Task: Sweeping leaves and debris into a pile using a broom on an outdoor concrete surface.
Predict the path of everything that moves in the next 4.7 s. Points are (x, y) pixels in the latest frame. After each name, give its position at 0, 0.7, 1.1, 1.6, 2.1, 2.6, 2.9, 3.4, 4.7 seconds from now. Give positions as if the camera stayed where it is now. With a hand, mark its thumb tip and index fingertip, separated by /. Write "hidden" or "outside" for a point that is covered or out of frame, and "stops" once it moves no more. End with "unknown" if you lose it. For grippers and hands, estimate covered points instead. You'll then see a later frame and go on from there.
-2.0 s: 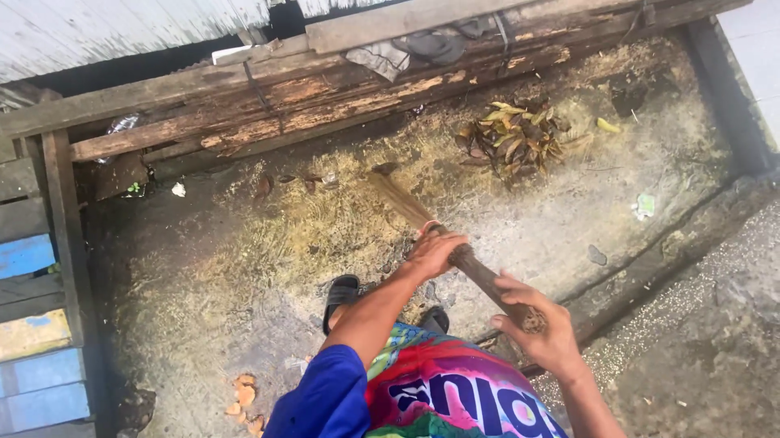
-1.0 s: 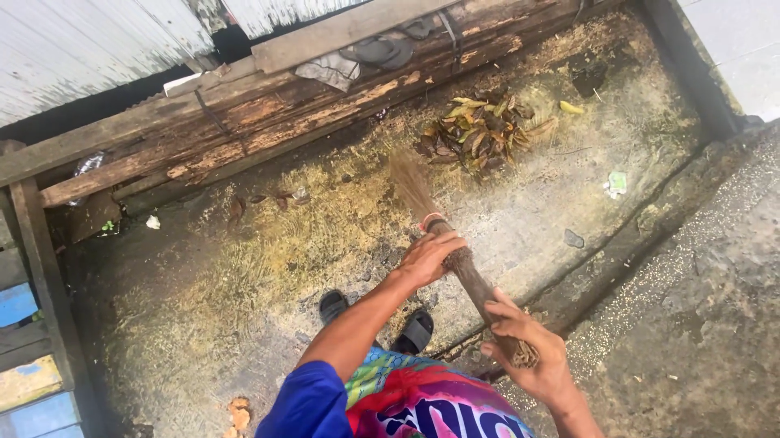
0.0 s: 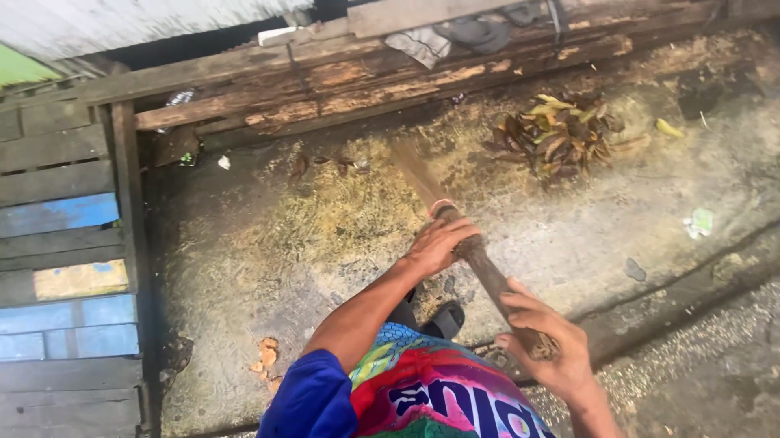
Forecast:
stick broom: (466, 243) (430, 244) (337, 226) (395, 242) (356, 239) (436, 259) (444, 267) (445, 251) (535, 250)
left hand: (455, 251)/(480, 230) (424, 253)/(459, 240) (350, 241)/(366, 219) (395, 251)/(427, 245) (369, 260)/(387, 237) (427, 262)/(463, 255) (434, 273)/(470, 263) (435, 258)/(468, 246) (513, 256)/(546, 251)
right hand: (499, 343)/(508, 320) (433, 344)/(445, 325) (345, 307)/(345, 282) (394, 338)/(403, 314) (371, 310)/(374, 288) (439, 361)/(452, 341) (459, 354)/(471, 335) (461, 358)/(473, 336) (530, 334)/(547, 318)

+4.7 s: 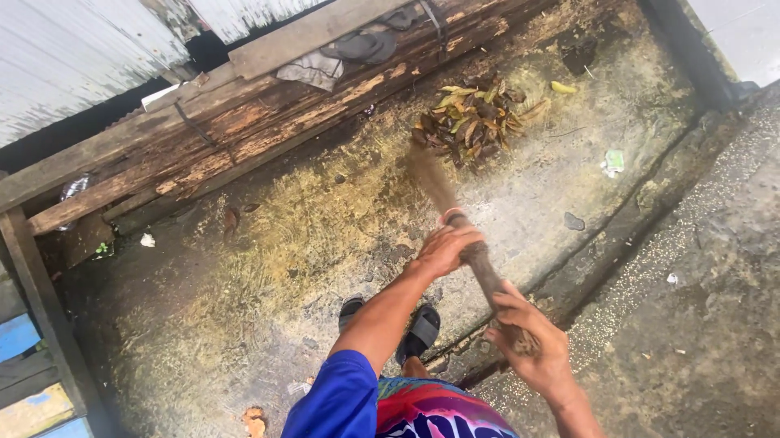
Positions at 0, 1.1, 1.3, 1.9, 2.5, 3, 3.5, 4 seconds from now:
stick broom: (470, 247) (424, 264) (359, 280) (173, 319) (211, 319) (198, 312) (194, 316) (247, 310)
dark brown dry leaf: (230, 220) (230, 220) (230, 220) (230, 220) (230, 220) (199, 225) (238, 208) (278, 191)
left hand: (457, 255)/(484, 241) (417, 270)/(440, 243) (367, 283)/(378, 256) (212, 324)/(214, 294) (235, 315)/(257, 292) (233, 312)/(237, 299) (218, 319)/(233, 297) (269, 311)/(286, 299)
right hand: (486, 336)/(495, 317) (465, 371)/(472, 350) (403, 378)/(399, 350) (174, 392)/(165, 376) (201, 432)/(187, 406) (195, 385)/(186, 363) (189, 416)/(178, 396) (246, 404)/(240, 380)

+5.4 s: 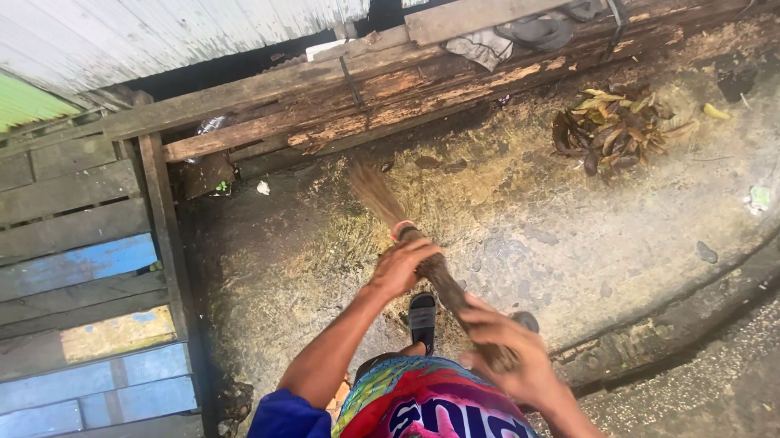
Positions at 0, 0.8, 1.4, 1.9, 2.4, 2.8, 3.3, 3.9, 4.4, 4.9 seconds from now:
stick broom: (427, 262) (473, 267) (525, 262) (504, 253) (586, 274) (543, 254) (663, 269) (735, 264) (707, 213) outside
dark brown dry leaf: (432, 162) (432, 162) (432, 162) (432, 162) (491, 150) (507, 154) hidden hidden hidden hidden
left hand: (407, 270)/(442, 250) (454, 275)/(489, 263) (489, 263)/(533, 256) (482, 265)/(506, 249) (541, 275)/(587, 269) (517, 268)/(540, 243) (590, 271)/(645, 262) (658, 263)/(707, 255) (659, 242)/(685, 217) (725, 213)/(766, 191)
right hand: (461, 360)/(466, 337) (505, 381)/(518, 354) (551, 360)/(567, 338) (547, 333)/(558, 314) (640, 389)/(660, 362) (594, 329)/(606, 313) (740, 388)/(757, 371) outside outside outside

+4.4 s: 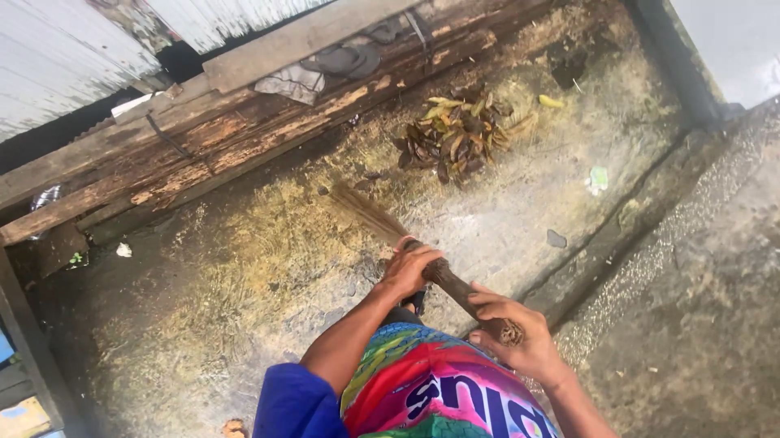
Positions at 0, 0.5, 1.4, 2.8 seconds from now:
stick broom: (429, 264) (501, 228) (609, 201) outside
pile of yellow and brown leaves: (453, 134) (453, 134) (552, 106) (482, 56)
left hand: (429, 278)/(445, 252) (478, 243)/(506, 218) (566, 223)/(586, 189) (458, 19)/outside
right hand: (474, 340)/(480, 319) (576, 312)/(586, 284) (727, 283)/(744, 248) outside

